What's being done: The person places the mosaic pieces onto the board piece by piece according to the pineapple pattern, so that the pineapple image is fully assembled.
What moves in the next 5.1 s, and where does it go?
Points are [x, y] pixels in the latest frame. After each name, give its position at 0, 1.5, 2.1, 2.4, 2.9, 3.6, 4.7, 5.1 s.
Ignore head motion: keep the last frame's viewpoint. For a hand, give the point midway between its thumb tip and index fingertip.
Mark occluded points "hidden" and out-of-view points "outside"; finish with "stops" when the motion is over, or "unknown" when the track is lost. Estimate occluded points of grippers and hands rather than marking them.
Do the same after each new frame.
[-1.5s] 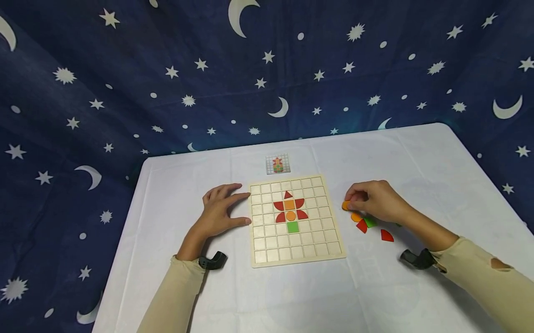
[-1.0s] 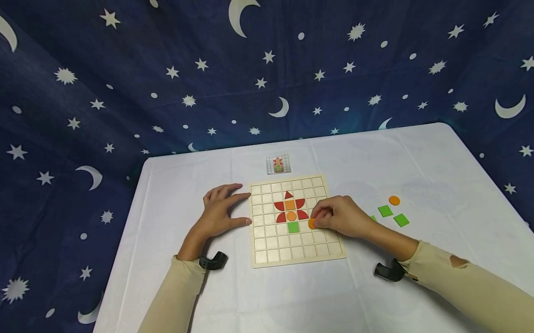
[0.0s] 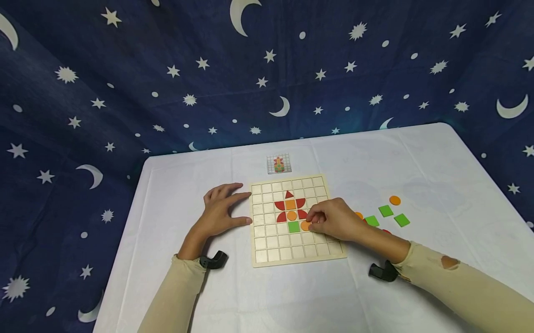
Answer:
orange circle tile: [359, 216] [357, 217] [316, 218] [291, 224] [282, 229] stops
right hand: [312, 227] [358, 220] [317, 218] [292, 224] [281, 230] [284, 231] [393, 195] [399, 203]

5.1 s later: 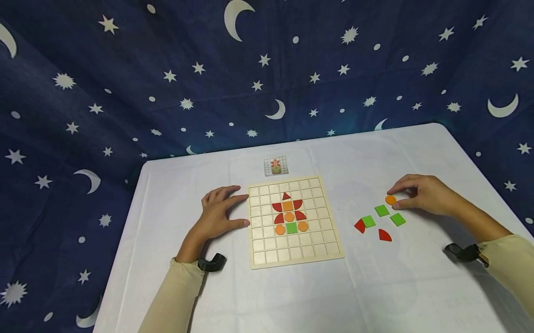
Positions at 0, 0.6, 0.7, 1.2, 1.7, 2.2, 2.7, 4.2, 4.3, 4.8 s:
orange circle tile: [390, 200] [375, 197] [365, 199] [309, 232] [293, 239] stops
green square tile: [368, 221] [368, 221] [368, 221] [368, 221] [368, 221] [368, 221] hidden [333, 212] [326, 220] [305, 239]
right hand: [394, 202] [376, 201] [367, 203] [311, 236] [295, 245] [297, 243] [332, 222] [337, 214] [328, 220] [309, 239]

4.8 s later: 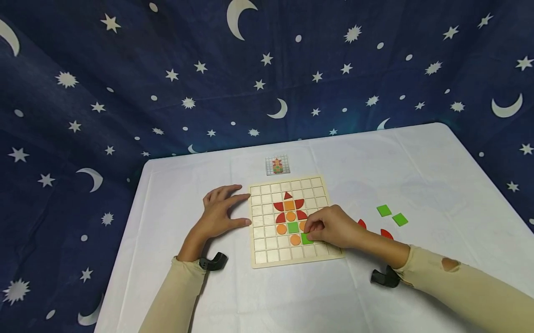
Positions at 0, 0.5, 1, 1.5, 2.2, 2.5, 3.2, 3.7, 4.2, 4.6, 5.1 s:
green square tile: [384, 211] [384, 211] [384, 211] [384, 211] [382, 210] [371, 209] [306, 225] [284, 240] stops
right hand: [311, 238] [313, 239] [318, 233] [368, 205] [383, 211] [372, 210] [310, 225] [288, 239] [288, 241] [290, 242] [334, 222]

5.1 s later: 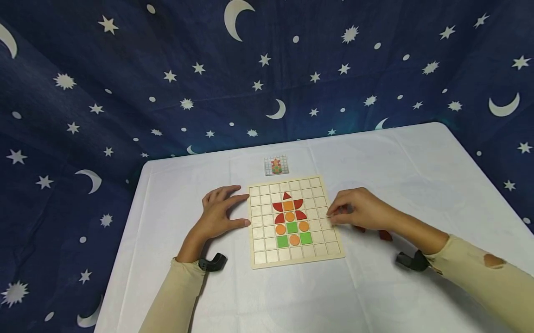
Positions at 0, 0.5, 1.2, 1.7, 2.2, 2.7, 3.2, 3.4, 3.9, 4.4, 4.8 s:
green square tile: hidden hidden [390, 212] [351, 215] [314, 237] [299, 251] stops
right hand: [332, 222] [389, 220] [391, 216] [354, 217] [316, 236] [300, 252] [298, 255] [299, 255] [302, 255] [317, 241] [353, 226]

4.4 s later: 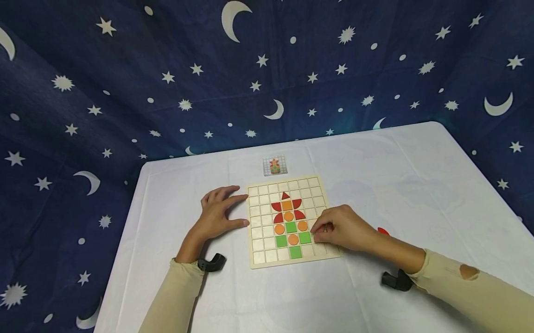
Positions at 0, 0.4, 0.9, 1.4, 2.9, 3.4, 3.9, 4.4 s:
red quarter-circle tile: [358, 225] [358, 225] [357, 225] [329, 239] [306, 250] stops
red quarter-circle tile: [383, 231] [383, 231] [383, 231] hidden hidden [381, 232] [343, 231] hidden
right hand: [316, 240] [351, 225] [361, 228] [334, 241] [358, 233] [379, 239] [346, 234] unknown

